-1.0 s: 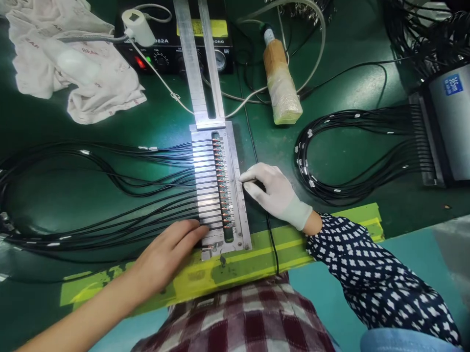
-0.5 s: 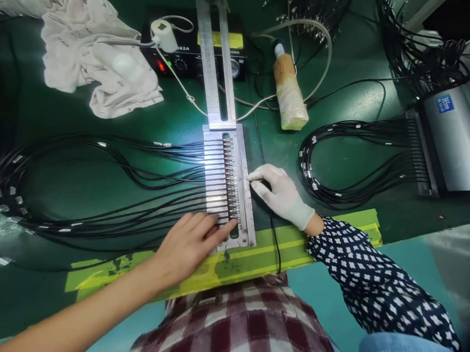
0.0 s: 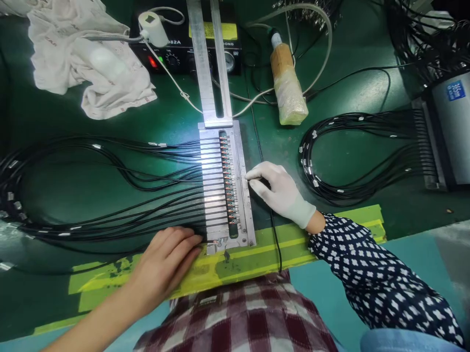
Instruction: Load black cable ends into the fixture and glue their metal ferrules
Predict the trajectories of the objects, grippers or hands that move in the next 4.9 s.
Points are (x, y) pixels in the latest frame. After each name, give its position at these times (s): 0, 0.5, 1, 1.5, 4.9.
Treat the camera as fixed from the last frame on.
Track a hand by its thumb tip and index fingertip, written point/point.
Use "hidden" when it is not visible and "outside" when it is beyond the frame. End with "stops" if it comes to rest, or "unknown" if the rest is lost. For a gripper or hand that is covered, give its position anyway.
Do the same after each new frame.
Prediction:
black glue syringe with air hose: (277, 42) (277, 42) (277, 42) (277, 42) (342, 145)
tape-wrapped cardboard sleeve: (288, 85) (288, 85) (288, 85) (288, 85) (264, 207)
black cable with metal ferrule: (62, 274) (72, 243) (80, 242) (80, 241) hidden
left hand: (194, 249)/(203, 240) (199, 242)/(214, 234) (205, 245)/(221, 234) (205, 247)/(225, 233) (239, 308)/(253, 217)
right hand: (253, 181)/(247, 183) (252, 180)/(247, 182) (252, 179)/(248, 182) (252, 178)/(248, 182) (398, 245)/(314, 132)

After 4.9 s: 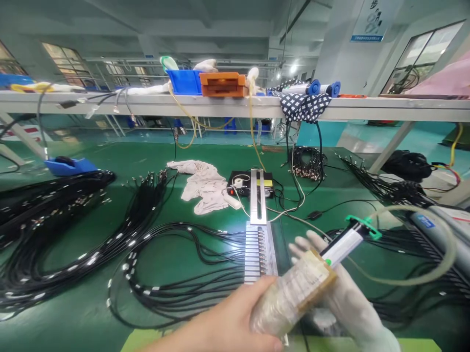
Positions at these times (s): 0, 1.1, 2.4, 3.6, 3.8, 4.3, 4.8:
black glue syringe with air hose: (340, 250) (341, 255) (309, 263) (309, 265) (309, 265) (309, 264) (313, 265)
tape-wrapped cardboard sleeve: (292, 296) (293, 194) stops
left hand: outside/(286, 286) (279, 218)/(277, 218) (252, 233)/(248, 230) stops
right hand: (337, 280)/(309, 238) (358, 239)/(334, 240) (274, 234)/(272, 227) (272, 236)/(271, 228) (273, 235)/(272, 228) (272, 234)/(271, 227) (276, 232)/(274, 226)

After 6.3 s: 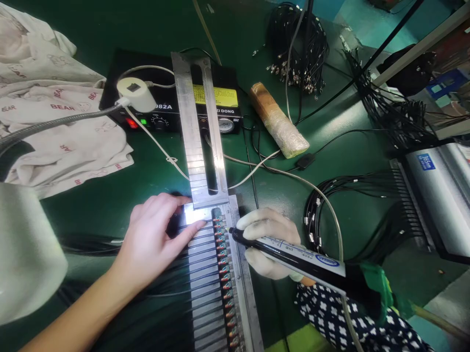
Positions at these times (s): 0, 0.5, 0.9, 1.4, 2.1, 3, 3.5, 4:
black glue syringe with air hose: (305, 264) (302, 259) (324, 285) (306, 273) (310, 276) (311, 291) (314, 292) (311, 284)
right hand: (245, 251)/(240, 238) (246, 244)/(243, 238) (256, 253)/(253, 248) (247, 254)/(245, 249) (249, 258)/(247, 251) (248, 270)/(248, 259) (248, 272)/(247, 262) (249, 264)/(247, 256)

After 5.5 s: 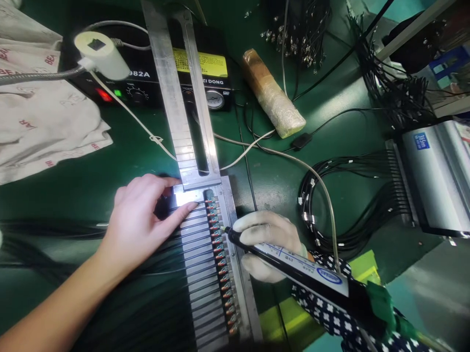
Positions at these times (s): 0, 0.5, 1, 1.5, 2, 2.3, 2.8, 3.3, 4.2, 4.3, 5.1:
black glue syringe with air hose: (307, 274) (309, 274) (306, 270) (323, 293) (309, 286) (309, 285) (312, 285) (311, 285) (327, 305) (317, 302) (313, 295)
right hand: (241, 255)/(242, 246) (243, 257)/(244, 247) (241, 255)/(243, 244) (252, 265)/(252, 255) (241, 266)/(244, 255) (242, 265)/(243, 254) (246, 269)/(245, 257) (245, 267)/(245, 256) (254, 278)/(255, 267) (248, 281)/(249, 270) (247, 277)/(248, 268)

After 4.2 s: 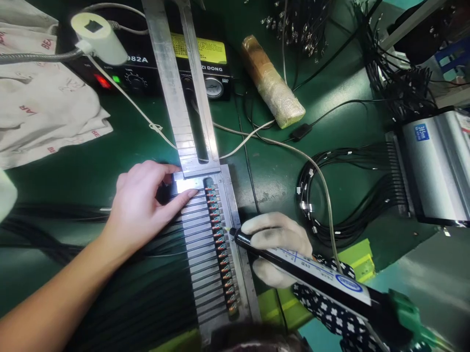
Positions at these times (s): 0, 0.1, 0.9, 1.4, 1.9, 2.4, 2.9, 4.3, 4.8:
black glue syringe with air hose: (320, 278) (311, 277) (308, 271) (310, 271) (308, 268) (316, 289) (311, 281) (312, 280) (317, 304)
right hand: (252, 256)/(253, 246) (247, 260)/(247, 249) (246, 257)/(246, 248) (246, 256)/(246, 247) (245, 253)/(244, 243) (251, 266)/(250, 259) (245, 265)/(246, 255) (247, 263)/(245, 253) (248, 282)/(251, 269)

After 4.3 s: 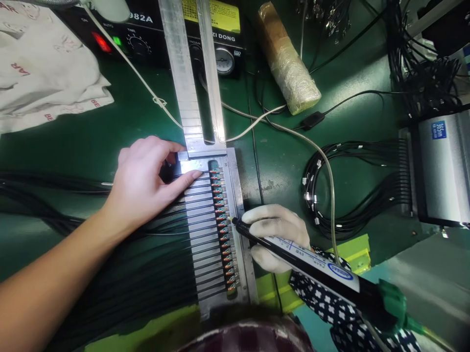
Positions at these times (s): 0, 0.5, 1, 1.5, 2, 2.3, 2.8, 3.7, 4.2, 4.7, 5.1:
black glue syringe with air hose: (317, 267) (321, 290) (320, 284) (322, 284) (319, 276) (326, 293) (318, 288) (322, 290) (319, 284) (323, 302) (320, 298)
right hand: (251, 246)/(250, 237) (251, 264)/(254, 252) (248, 260)/(253, 248) (253, 261)/(256, 251) (251, 256)/(254, 246) (257, 265)/(259, 255) (253, 265)/(255, 255) (255, 267)/(257, 258) (253, 265)/(255, 253) (257, 278)/(259, 267) (255, 273)/(257, 263)

